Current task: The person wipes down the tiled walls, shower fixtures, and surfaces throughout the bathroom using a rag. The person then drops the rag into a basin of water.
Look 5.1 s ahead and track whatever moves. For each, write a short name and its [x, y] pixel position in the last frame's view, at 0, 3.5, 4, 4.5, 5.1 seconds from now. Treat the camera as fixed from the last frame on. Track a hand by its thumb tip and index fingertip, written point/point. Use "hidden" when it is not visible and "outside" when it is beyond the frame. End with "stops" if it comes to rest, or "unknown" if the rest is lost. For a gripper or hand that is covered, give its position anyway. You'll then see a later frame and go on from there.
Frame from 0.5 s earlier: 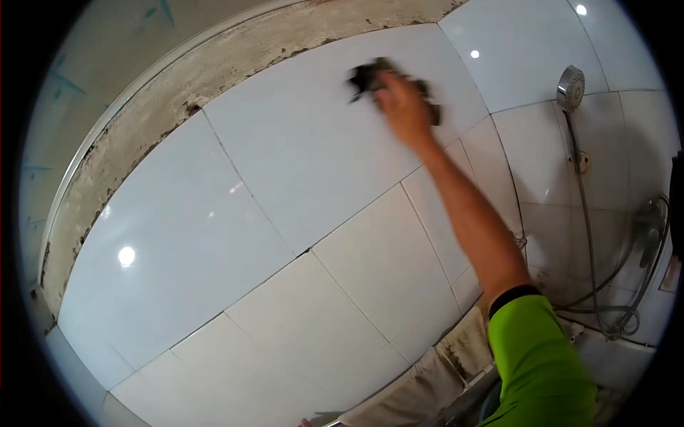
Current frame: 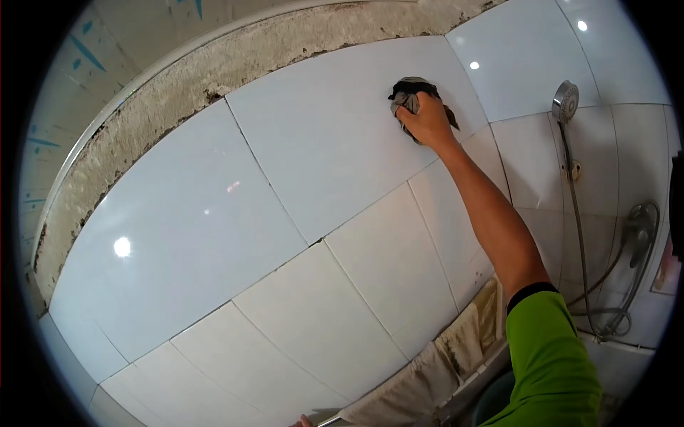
gray and black rag: [417, 100] hidden [289, 186] [254, 117] [283, 263]

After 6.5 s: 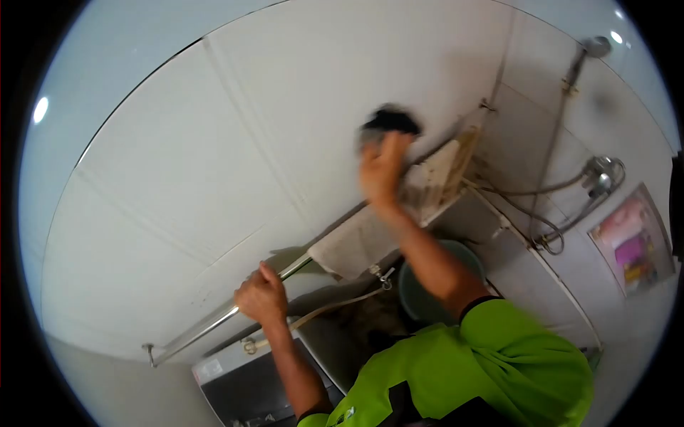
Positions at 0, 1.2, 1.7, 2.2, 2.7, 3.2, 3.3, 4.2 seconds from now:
gray and black rag: [389, 128] [551, 248] [545, 242] [564, 194] [620, 162] hidden hidden hidden
left hand: [260, 264]/[265, 283] [280, 269]/[260, 267] [290, 270]/[274, 272] [292, 270]/[268, 266] [452, 147]/[450, 112] [430, 50]/[436, 17] [426, 50]/[432, 17] unknown
right hand: [371, 145]/[387, 133] [554, 253]/[552, 237] [550, 245]/[548, 233] [567, 196]/[566, 179] [622, 167]/[624, 154] unknown

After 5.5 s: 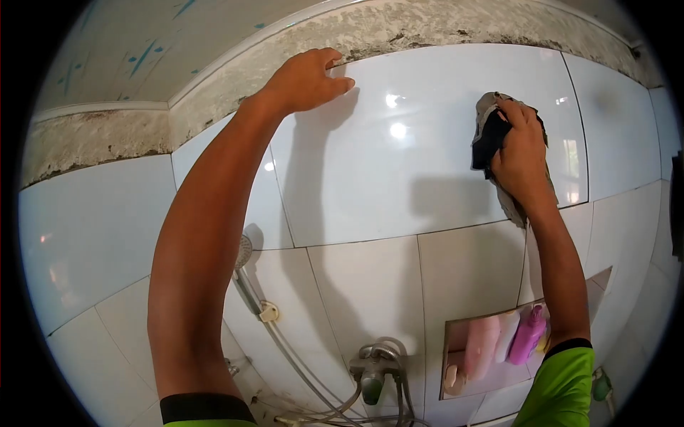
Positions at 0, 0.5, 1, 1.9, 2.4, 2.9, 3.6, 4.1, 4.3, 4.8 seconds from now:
gray and black rag: [498, 141] [496, 139] [500, 141] [532, 166] [543, 158] [581, 121] [573, 127] [594, 123] [611, 125] [607, 128]
left hand: [347, 84]/[335, 59] [356, 81]/[338, 77] [469, 56]/[456, 29] [492, 60]/[472, 42] [485, 58]/[472, 24] [453, 61]/[442, 30] [448, 67]/[437, 35] [443, 71]/[431, 40] [440, 73]/[431, 45] [435, 68]/[428, 38]
right hand: [502, 145]/[500, 130] [500, 144]/[499, 127] [505, 144]/[501, 123] [529, 173]/[530, 142] [543, 163]/[544, 134] [585, 127]/[587, 111] [576, 131]/[576, 114] [597, 128]/[604, 103] [611, 128]/[617, 109] [607, 128]/[614, 106]

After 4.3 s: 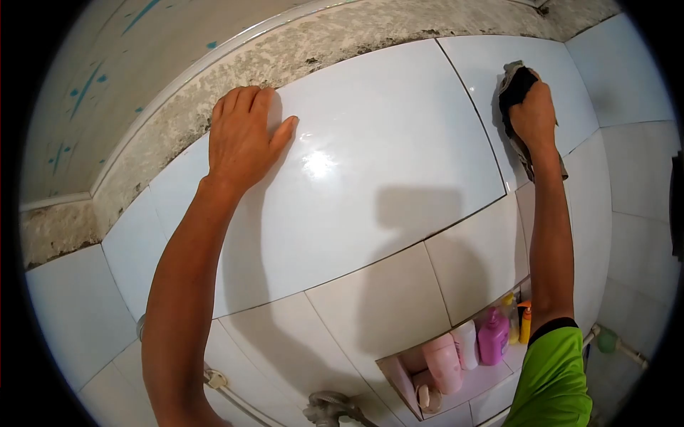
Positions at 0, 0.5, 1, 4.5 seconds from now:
gray and black rag: [517, 100] [513, 105] [451, 179] hidden
left hand: [285, 120]/[270, 93] [276, 118]/[262, 88] [256, 169]/[245, 136] unknown
right hand: [517, 104]/[522, 79] [514, 105]/[517, 78] [453, 175]/[445, 140] unknown

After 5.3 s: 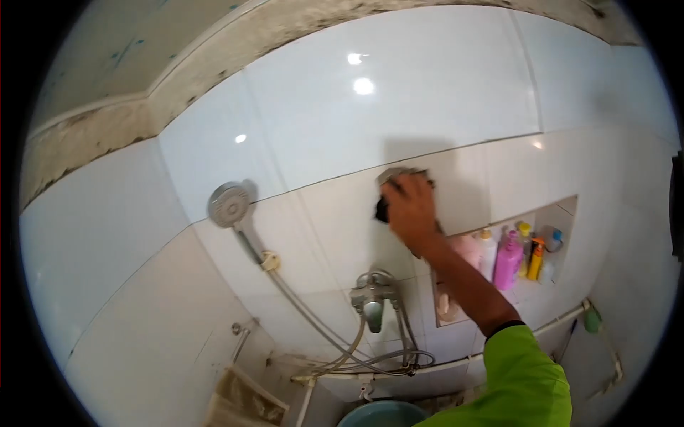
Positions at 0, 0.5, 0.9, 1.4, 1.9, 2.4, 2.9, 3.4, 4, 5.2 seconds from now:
gray and black rag: hidden [324, 225] [324, 212] [269, 162] [266, 364] [189, 262] [200, 197] [194, 144] [211, 239] [140, 223]

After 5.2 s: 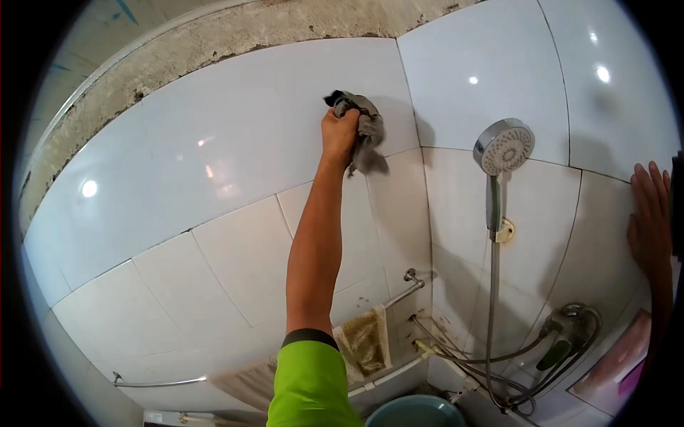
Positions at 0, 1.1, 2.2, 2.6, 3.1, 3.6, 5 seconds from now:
gray and black rag: [359, 123] [207, 155] [406, 203] [447, 244] [448, 319] [487, 277] [566, 322]
left hand: [355, 107]/[354, 106] [215, 171]/[200, 144] [396, 212]/[407, 196] [455, 250]/[439, 236] [443, 308]/[438, 310] [495, 288]/[482, 270] [543, 334]/[565, 315]
right hand: [636, 219]/[635, 175] [634, 218]/[635, 184] [648, 211]/[636, 174] [650, 206]/[635, 176] [652, 200]/[637, 171] [642, 210]/[632, 176] [650, 244]/[650, 222]

